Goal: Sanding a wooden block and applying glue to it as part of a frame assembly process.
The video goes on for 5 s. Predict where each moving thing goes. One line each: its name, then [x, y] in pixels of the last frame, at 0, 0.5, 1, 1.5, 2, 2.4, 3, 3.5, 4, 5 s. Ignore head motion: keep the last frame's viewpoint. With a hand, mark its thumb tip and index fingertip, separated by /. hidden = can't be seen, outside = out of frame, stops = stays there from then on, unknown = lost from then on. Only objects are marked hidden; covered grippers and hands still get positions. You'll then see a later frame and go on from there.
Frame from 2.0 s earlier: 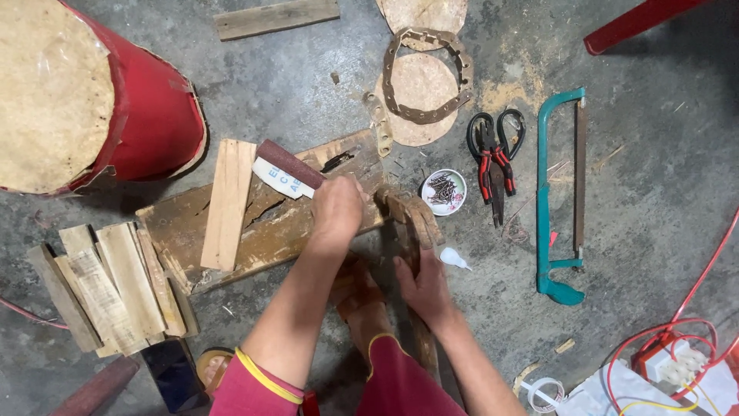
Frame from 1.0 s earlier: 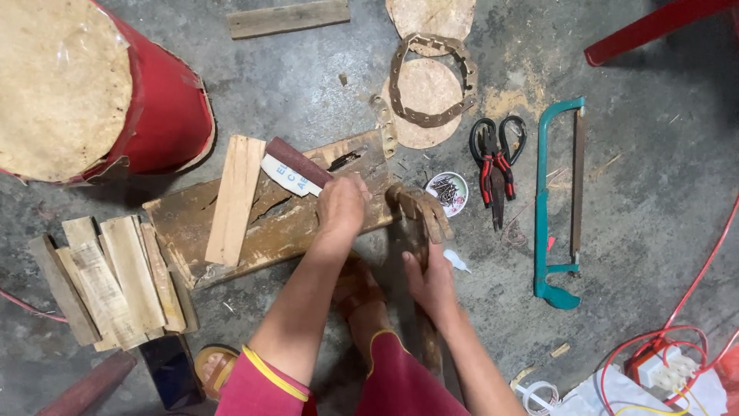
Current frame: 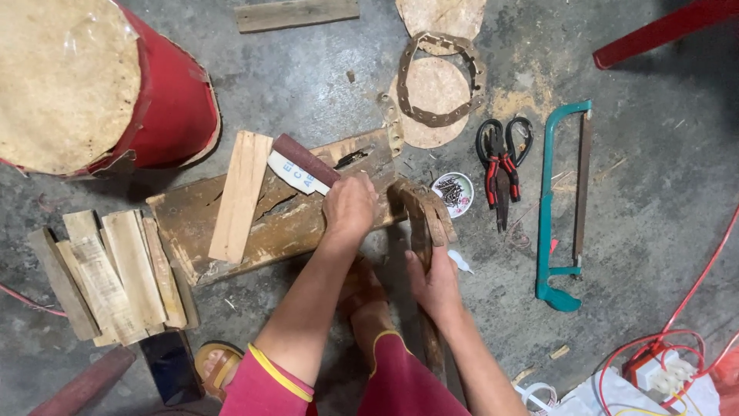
claw hammer with wooden handle: [424, 229] [422, 233] [422, 230] [415, 228] [427, 228] [425, 232] [408, 222] [407, 222] [417, 227] [408, 227]
right hand: [413, 259]/[423, 234] [407, 260]/[417, 253] [407, 259]/[417, 253] [400, 249]/[418, 221] [398, 258]/[408, 262] [392, 246]/[404, 249] [392, 246]/[409, 223] [392, 246]/[406, 227] [401, 252]/[414, 241] [381, 247]/[393, 239]

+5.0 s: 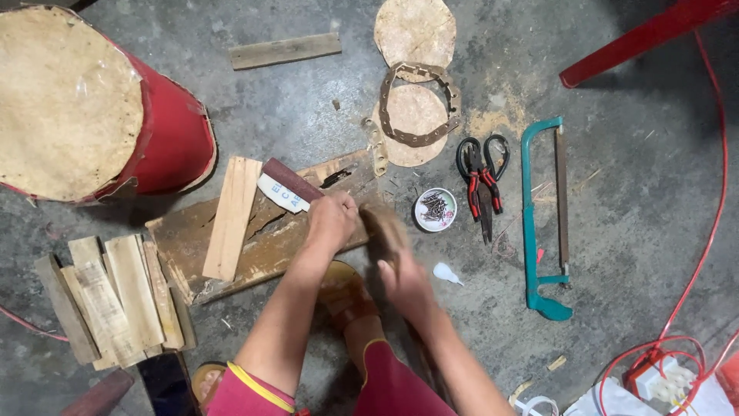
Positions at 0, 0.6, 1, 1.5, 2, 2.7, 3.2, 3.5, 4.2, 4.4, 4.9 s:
claw hammer with wooden handle: [391, 239] [403, 239] [411, 236] [409, 238] [408, 240] [395, 233] [405, 237] [394, 236] stops
left hand: [356, 214]/[358, 218] [349, 212]/[360, 221] [353, 213]/[355, 225] [361, 212]/[361, 215] [351, 213]/[355, 229] [352, 210]/[355, 228] [340, 224]/[358, 233] [360, 217]/[357, 229] [351, 213]/[359, 214] [356, 209]/[359, 222] [357, 220]/[354, 227]
right hand: [366, 259]/[378, 252] [393, 267]/[400, 241] [399, 263]/[398, 253] [395, 267]/[398, 271] [395, 269]/[399, 273] [384, 260]/[393, 269] [390, 264]/[398, 272] [381, 259]/[391, 266] [385, 261]/[393, 266] stops

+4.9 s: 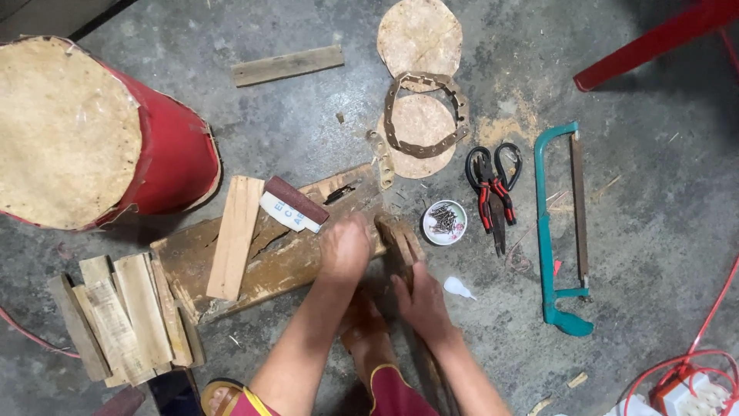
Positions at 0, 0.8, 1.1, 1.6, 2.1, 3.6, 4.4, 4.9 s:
right hand: [391, 276]/[404, 286] [402, 280]/[412, 286] [404, 280]/[413, 287] [387, 271]/[403, 244] [385, 274]/[396, 270] [404, 287]/[412, 264] [381, 274]/[396, 274] [385, 275]/[395, 256]

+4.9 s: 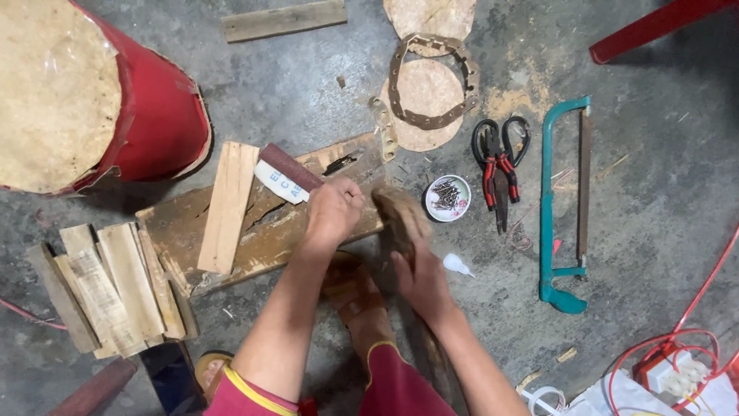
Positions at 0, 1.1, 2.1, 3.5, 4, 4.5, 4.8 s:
claw hammer with wooden handle: [410, 229] [425, 239] [406, 236] [398, 231] [408, 233] [423, 240] [409, 235]
left hand: [358, 203]/[362, 206] [362, 209]/[362, 209] [366, 215]/[363, 223] [364, 214]/[366, 217] [363, 214]/[367, 221] [363, 214]/[366, 220] [362, 213]/[364, 214]
right hand: [386, 252]/[396, 233] [402, 275]/[427, 239] [391, 268]/[401, 259] [386, 257]/[399, 242] [385, 252]/[397, 256] [389, 270]/[406, 258] [390, 262]/[403, 258]

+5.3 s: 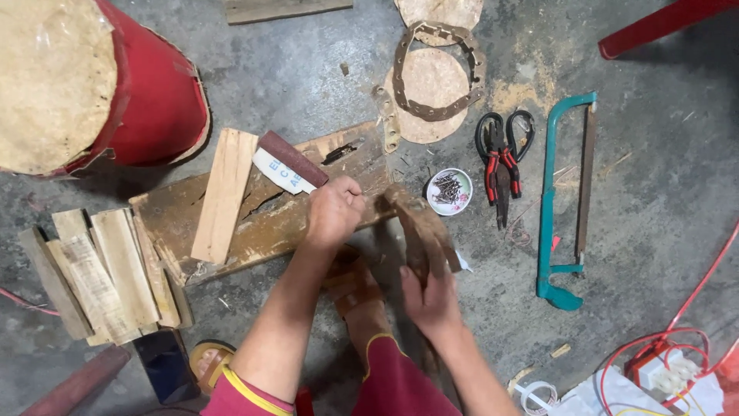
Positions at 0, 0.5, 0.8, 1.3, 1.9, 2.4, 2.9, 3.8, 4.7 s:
claw hammer with wooden handle: [424, 238] [421, 233] [419, 230] [400, 220] [405, 225] [414, 224] [426, 225] [453, 334] [446, 305]
left hand: [364, 202]/[364, 200] [367, 201]/[366, 205] [368, 204]/[365, 208] [368, 199]/[363, 202] [365, 195]/[363, 194] [363, 198]/[360, 196] [367, 195]/[362, 194] [410, 247]/[412, 257] [384, 269]/[392, 262]
right hand: [395, 263]/[408, 244] [403, 258]/[417, 242] [404, 260]/[411, 259] [385, 244]/[398, 245] [385, 256]/[398, 249] [394, 253]/[407, 253] [403, 257]/[421, 231] [428, 305]/[425, 281] [462, 204]/[453, 191]

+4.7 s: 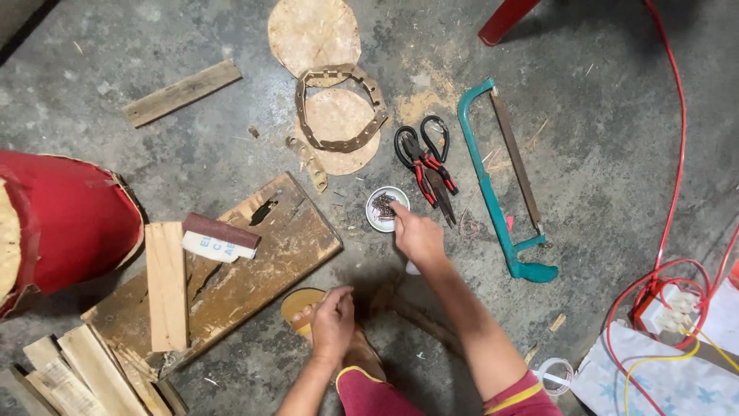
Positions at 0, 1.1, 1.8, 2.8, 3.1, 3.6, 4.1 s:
claw hammer with wooden handle: [416, 317] hidden hidden [416, 313] [374, 284] [358, 250] [350, 247]
small metal nail: hidden [348, 276] [326, 275] hidden hidden hidden hidden
left hand: [347, 300]/[353, 291] [338, 285]/[350, 279] [323, 276]/[326, 271] [296, 241]/[306, 242] [291, 245]/[306, 255] [313, 235]/[314, 239] [307, 239]/[305, 246]
right hand: [400, 216]/[390, 206] [360, 275]/[355, 272] [356, 281]/[346, 275] [406, 326]/[404, 321] [366, 299]/[353, 265] [356, 267]/[369, 282] [342, 267]/[362, 276]

